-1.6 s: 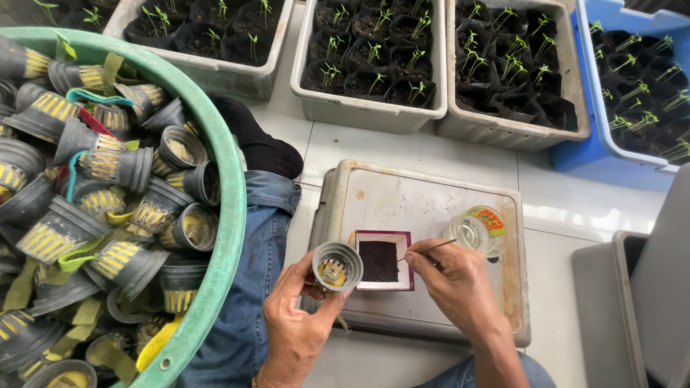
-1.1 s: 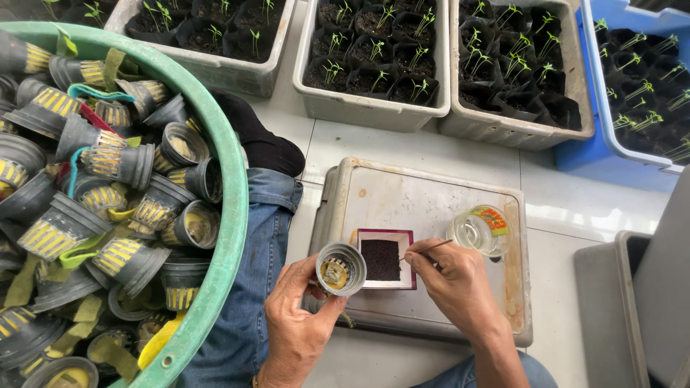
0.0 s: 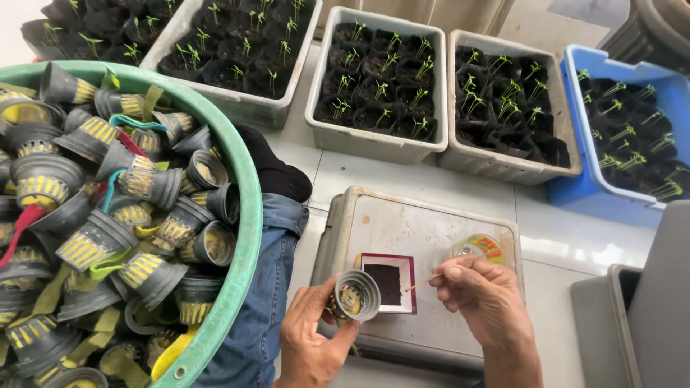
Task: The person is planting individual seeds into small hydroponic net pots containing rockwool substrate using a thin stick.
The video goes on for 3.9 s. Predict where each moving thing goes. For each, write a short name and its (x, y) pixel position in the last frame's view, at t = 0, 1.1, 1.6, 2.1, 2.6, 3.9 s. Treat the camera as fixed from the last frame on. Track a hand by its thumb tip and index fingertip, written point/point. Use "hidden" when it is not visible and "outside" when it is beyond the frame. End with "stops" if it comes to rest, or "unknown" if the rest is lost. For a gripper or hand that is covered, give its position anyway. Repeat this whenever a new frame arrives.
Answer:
thin wooden stick: (433, 280) (448, 299) (446, 336) outside hidden hidden
gray net pot with olive wick: (355, 296) (374, 307) (377, 320) outside hidden hidden
left hand: (355, 316)/(340, 273) (374, 334)/(362, 280) (375, 333)/(363, 289) outside/(346, 371) outside outside
right hand: (456, 268)/(446, 270) (413, 313)/(409, 299) (403, 330)/(402, 314) outside outside outside

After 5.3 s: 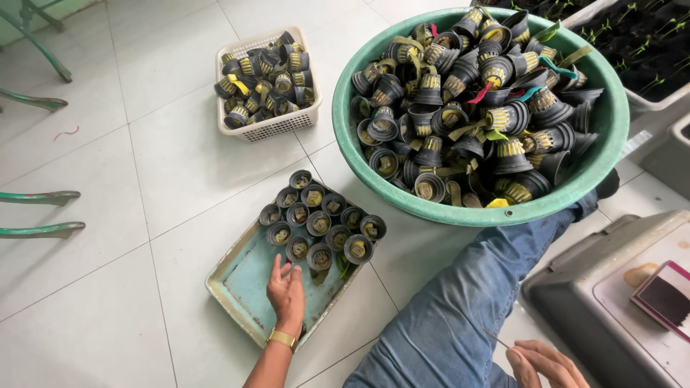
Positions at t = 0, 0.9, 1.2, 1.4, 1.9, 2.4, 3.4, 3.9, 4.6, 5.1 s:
thin wooden stick: (505, 345) (507, 343) (511, 342) (511, 339) (512, 346) (510, 346) hidden hidden outside outside
gray net pot with bright green wick: (510, 156) (510, 156) (510, 156) (510, 156) (510, 156) (510, 156) (510, 156) (540, 220) (609, 369) outside
left hand: (296, 268)/(276, 254) (287, 255)/(290, 253) (287, 259)/(290, 255) (296, 290)/(305, 268) (311, 270)/(314, 266) (309, 264)/(313, 262) (351, 231)/(349, 225) (515, 148)/(559, 129) (611, 384)/(634, 322) outside

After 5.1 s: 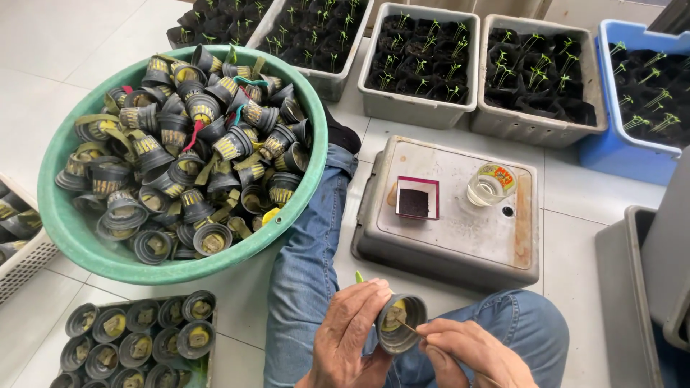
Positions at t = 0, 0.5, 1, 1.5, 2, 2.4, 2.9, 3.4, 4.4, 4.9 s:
thin wooden stick: (415, 331) (411, 329) (417, 328) (415, 334) (414, 333) (532, 320) (532, 219) (533, 157) (504, 153) (530, 142)
gray net pot with bright green wick: (400, 322) (402, 324) (405, 327) (406, 328) (407, 328) (398, 340) (399, 276) (338, 221) (349, 224) (352, 221)
left hand: (401, 329)/(383, 292) (401, 332)/(386, 293) (408, 338)/(390, 295) (409, 335)/(393, 297) (403, 336)/(394, 298) (397, 341)/(388, 291) (389, 272)/(397, 250) (350, 230)/(335, 205) (356, 235)/(346, 207) (359, 234)/(347, 204)
right hand: (426, 342)/(438, 334) (416, 338)/(429, 328) (426, 335)/(438, 326) (417, 338)/(430, 330) (419, 340)/(429, 332) (465, 311)/(465, 299) (507, 211)/(500, 206) (522, 153)/(521, 155) (518, 152)/(522, 143) (532, 152)/(534, 146)

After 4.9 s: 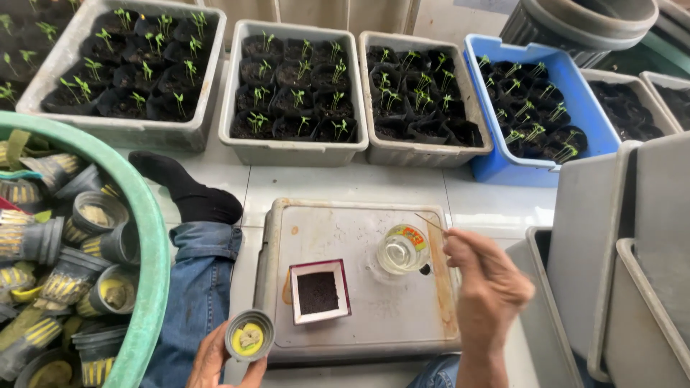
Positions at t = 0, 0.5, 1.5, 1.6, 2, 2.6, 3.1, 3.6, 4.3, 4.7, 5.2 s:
thin wooden stick: (440, 227) (415, 260) (364, 278) (364, 277) (364, 277) (364, 272) (363, 270) (359, 272) (362, 272) (396, 270) (406, 268)
gray net pot with bright green wick: (249, 336) (251, 331) (259, 339) (260, 337) (262, 337) (270, 336) (274, 337) (281, 343) (279, 341) (271, 341) (266, 342)
left hand: (261, 354)/(235, 321) (263, 345)/(235, 317) (269, 350)/(244, 320) (270, 350)/(245, 318) (272, 349)/(249, 317) (280, 348)/(257, 319) (284, 351)/(259, 317) (289, 353)/(265, 318) (289, 356)/(264, 319) (278, 358)/(254, 320) (272, 360)/(250, 321)
right hand: (445, 241)/(445, 231) (432, 256)/(421, 256) (356, 281)/(354, 280) (354, 283)/(353, 282) (353, 284)/(353, 284) (354, 280)/(355, 279) (352, 279)/(353, 278) (348, 281)/(350, 281) (352, 282)/(353, 282) (403, 264)/(395, 267) (427, 249)/(415, 255)

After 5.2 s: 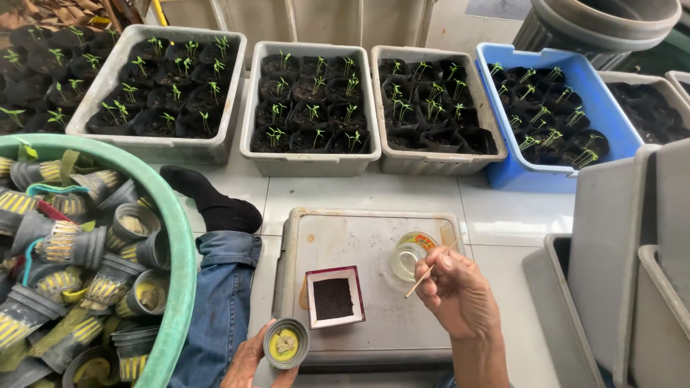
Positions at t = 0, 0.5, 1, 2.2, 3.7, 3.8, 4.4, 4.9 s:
thin wooden stick: (425, 275) (422, 275) (371, 314) (363, 321) (360, 330) (359, 329) (361, 327) (371, 322)
gray net pot with bright green wick: (286, 343) (294, 347) (312, 359) (315, 355) (308, 351) stops
left hand: (291, 360)/(272, 322) (298, 360)/(277, 324) (315, 378)/(291, 333) (323, 376)/(296, 330) (316, 369)/(299, 339) (316, 368)/(299, 338) (316, 368)/(304, 337) (315, 370)/(286, 329)
right hand: (447, 256)/(435, 261) (437, 265)/(428, 269) (361, 327)/(353, 323) (352, 337)/(343, 331) (343, 338)/(342, 331) (343, 337)/(341, 330) (341, 337)/(341, 328) (356, 333)/(350, 326)

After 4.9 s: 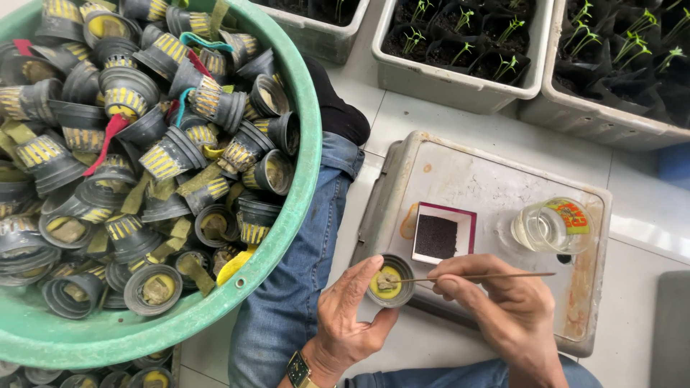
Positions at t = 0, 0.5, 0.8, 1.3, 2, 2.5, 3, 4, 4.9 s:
left hand: (391, 302)/(377, 256) (396, 303)/(371, 263) (398, 301)/(369, 265) (403, 302)/(368, 265) (398, 303)/(373, 267) (395, 307)/(377, 268) (395, 306)/(391, 280) (393, 306)/(386, 271) (395, 306)/(390, 271)

